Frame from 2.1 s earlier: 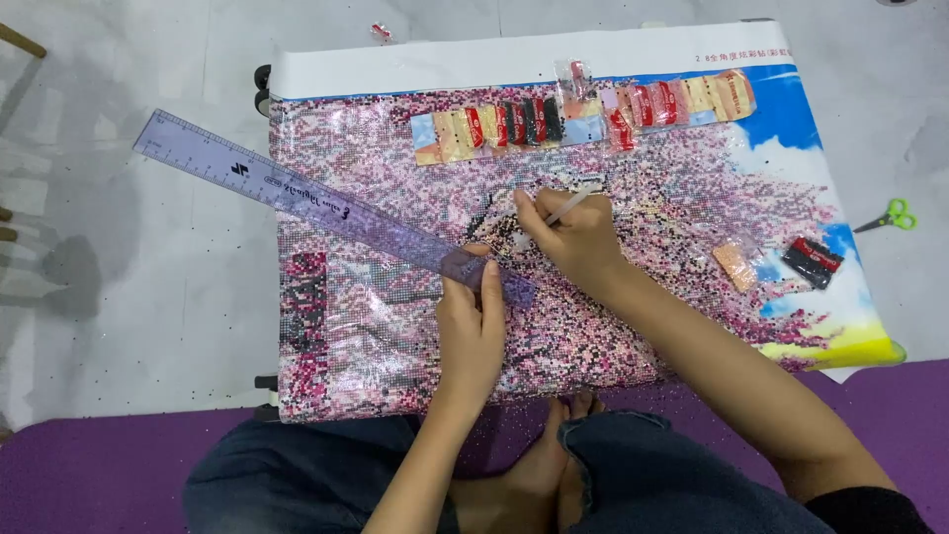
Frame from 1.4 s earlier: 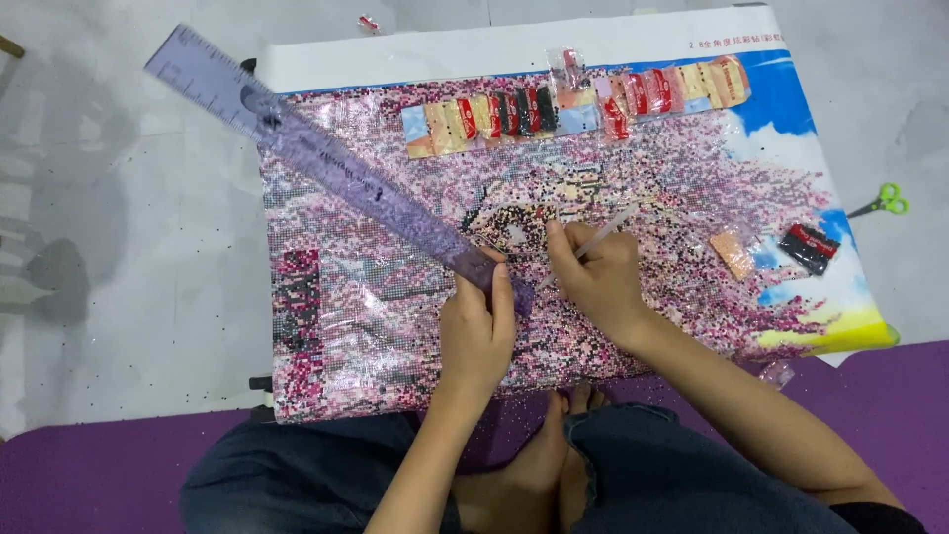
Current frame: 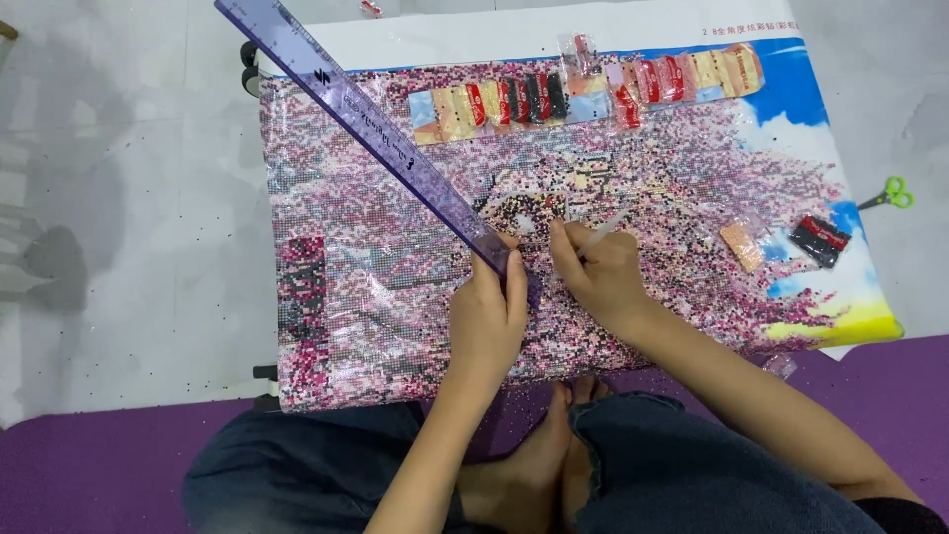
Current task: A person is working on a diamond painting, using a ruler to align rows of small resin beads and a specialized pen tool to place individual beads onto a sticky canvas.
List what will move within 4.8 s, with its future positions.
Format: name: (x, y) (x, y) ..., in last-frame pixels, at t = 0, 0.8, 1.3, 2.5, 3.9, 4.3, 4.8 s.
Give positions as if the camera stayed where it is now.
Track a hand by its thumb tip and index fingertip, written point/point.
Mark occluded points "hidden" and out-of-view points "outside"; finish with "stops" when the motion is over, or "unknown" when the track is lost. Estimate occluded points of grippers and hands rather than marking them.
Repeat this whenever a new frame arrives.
translucent purple ruler: (389, 150) (386, 148) (385, 149) (369, 176) (365, 178) (357, 171) (410, 141)
white diamond painting pen: (589, 245) (583, 242) (583, 247) (567, 189) (575, 190) (598, 237) (581, 253)
right hand: (552, 226)/(563, 269) (543, 226)/(563, 273) (544, 231)/(562, 274) (533, 164)/(559, 218) (541, 161)/(566, 221) (557, 217)/(571, 272) (538, 231)/(568, 281)

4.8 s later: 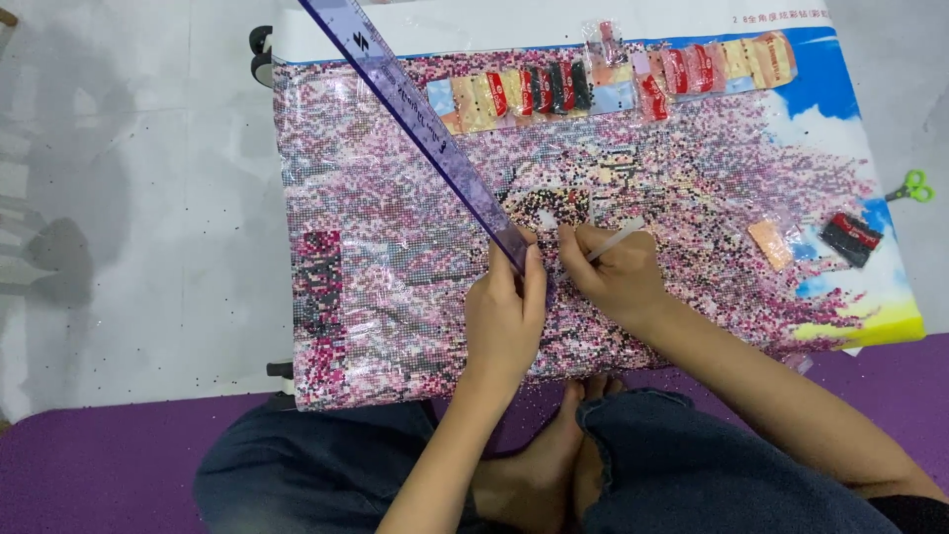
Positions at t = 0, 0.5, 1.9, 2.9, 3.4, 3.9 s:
translucent purple ruler: (432, 133) (430, 130) (427, 134) (402, 143) (383, 157) (402, 149)
white diamond painting pen: (602, 249) (609, 248) (590, 271) (591, 173) (630, 168) (639, 224)
right hand: (559, 226)/(588, 277) (566, 225)/(590, 277) (556, 242)/(587, 286) (556, 144)/(579, 200) (599, 145)/(593, 207) (591, 200)/(599, 257)

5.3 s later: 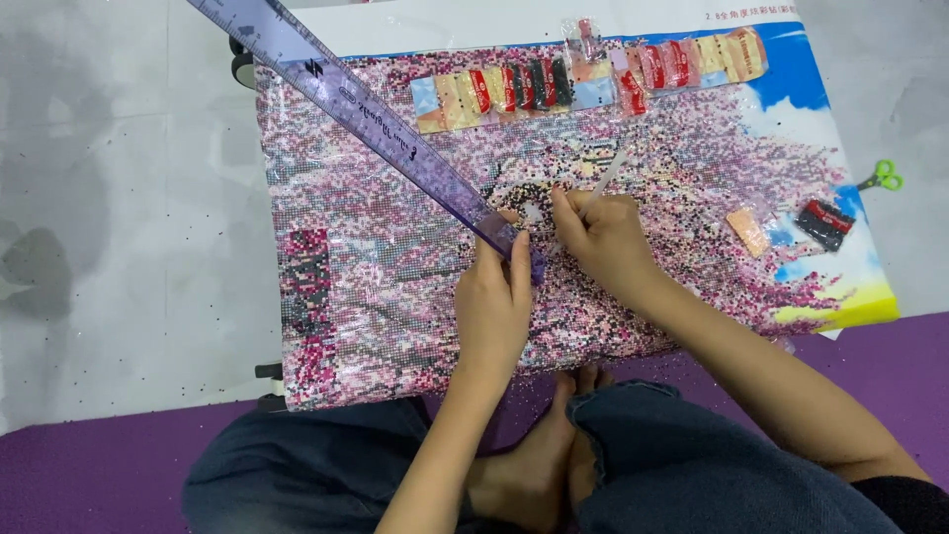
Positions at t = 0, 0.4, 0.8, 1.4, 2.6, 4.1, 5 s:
translucent purple ruler: (384, 132) (377, 135) (378, 137) (381, 130) (366, 84) (489, 103) (504, 102)
white diamond painting pen: (602, 184) (607, 204) (609, 209) (602, 205) (641, 168) (639, 193) (629, 188)
left hand: (519, 236)/(517, 223) (518, 236)/(515, 220) (518, 235)/(516, 221) (519, 234)/(515, 220) (520, 165)/(517, 169) (543, 207)/(551, 203) (544, 206)/(552, 206)
right hand: (552, 195)/(569, 245) (566, 192)/(569, 241) (561, 198)/(570, 242) (558, 199)/(572, 246) (609, 135)/(597, 200) (596, 179)/(591, 236) (582, 181)/(584, 232)

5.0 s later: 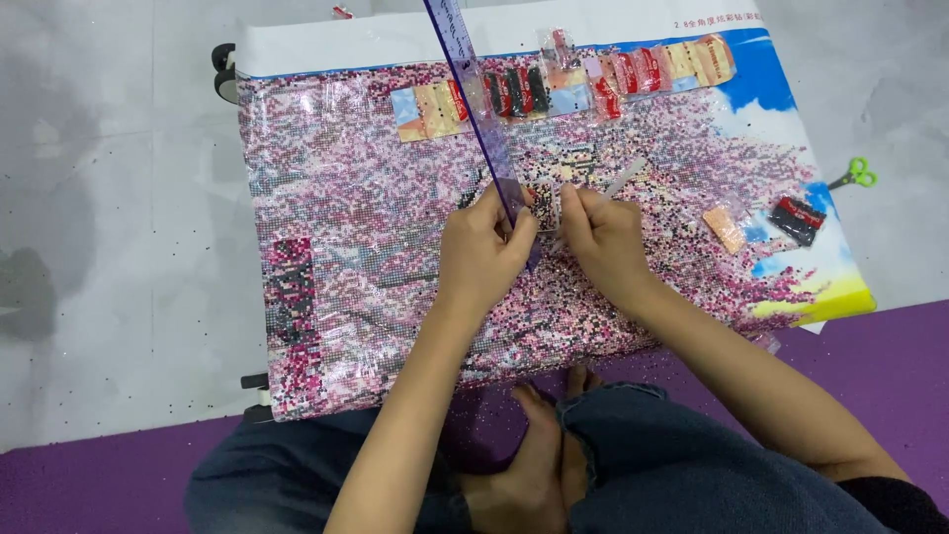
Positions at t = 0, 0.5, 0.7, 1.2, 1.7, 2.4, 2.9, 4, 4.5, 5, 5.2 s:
translucent purple ruler: (480, 113) (480, 112) (483, 109) (482, 109) (455, 112) (363, 96) (364, 103) (467, 108) stops
white diamond painting pen: (605, 194) (601, 192) (592, 197) (604, 194) (604, 197) (572, 161) (572, 162) (571, 207) (576, 210) stops
left hand: (523, 214)/(530, 214) (522, 215)/(530, 213) (522, 211)/(530, 210) (521, 213)/(529, 211) (519, 201)/(525, 196) (472, 175)/(476, 156) (477, 170)/(479, 152) (513, 200)/(519, 208) stops
right hand: (559, 189)/(564, 238) (556, 190)/(561, 238) (549, 197)/(560, 242) (555, 194)/(563, 243) (561, 192)/(565, 242) (533, 145)/(544, 196) (536, 143)/(551, 197) (534, 202)/(552, 243) (539, 201)/(555, 248) stops

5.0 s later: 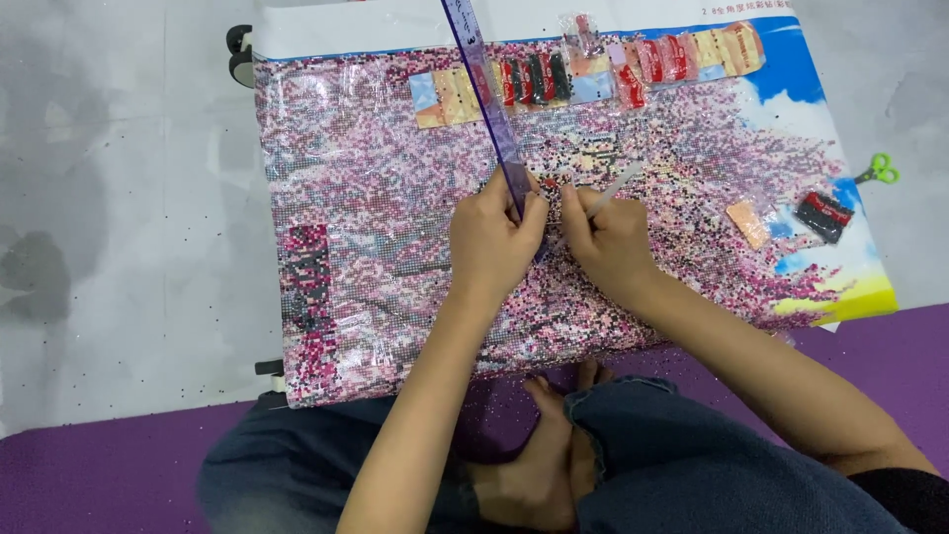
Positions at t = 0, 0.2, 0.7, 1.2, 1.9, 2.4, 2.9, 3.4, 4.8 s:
translucent purple ruler: (489, 95) (490, 96) (448, 95) (325, 87) (333, 87) (336, 86) (345, 81) (332, 79) (396, 75)
white diamond painting pen: (601, 200) (601, 200) (641, 134) (609, 155) (611, 157) (599, 159) (594, 166) (601, 162) (672, 161)
left hand: (529, 197)/(537, 199) (530, 198)/(537, 200) (522, 187)/(530, 186) (498, 165)/(502, 160) (498, 168)/(504, 160) (499, 169)/(505, 163) (497, 173)/(505, 165) (494, 170)/(502, 161) (514, 183)/(523, 178)
right hand: (562, 191)/(576, 241) (561, 192)/(575, 241) (599, 129)/(590, 182) (563, 139)/(570, 181) (575, 133)/(562, 172) (560, 138)/(573, 184) (554, 147)/(567, 191) (563, 144)/(573, 187) (653, 134)/(623, 188)

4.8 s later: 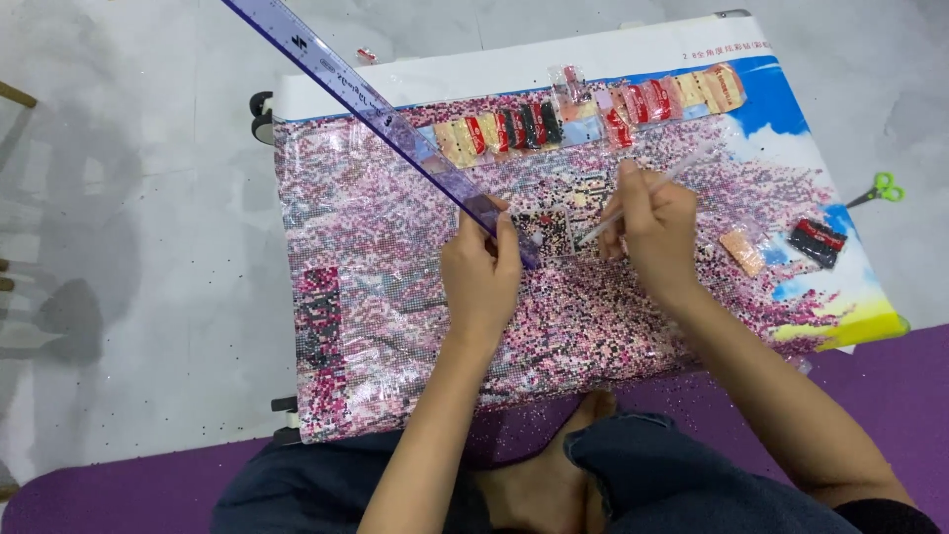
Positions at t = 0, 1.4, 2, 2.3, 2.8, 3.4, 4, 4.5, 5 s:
translucent purple ruler: (389, 126) (495, 128) (495, 130) (484, 126) (480, 129) (486, 130) (486, 130) (471, 132) (472, 134)
white diamond painting pen: (649, 191) (608, 215) (586, 241) (612, 211) (612, 212) (602, 223) (574, 249) (624, 212) (619, 212)
left hand: (502, 217)/(510, 212) (538, 235)/(543, 232) (537, 232)/(542, 229) (537, 232)/(542, 228) (536, 229)/(542, 227) (536, 228)/(540, 229) (540, 226)/(544, 228) (534, 225)/(540, 229) (532, 225)/(539, 229)
right hand: (630, 167)/(605, 218) (570, 209)/(580, 254) (556, 225)/(571, 260) (578, 207)/(579, 248) (581, 203)/(577, 251) (565, 220)/(576, 257) (549, 236)/(575, 268) (599, 197)/(588, 243) (595, 196)/(584, 245)

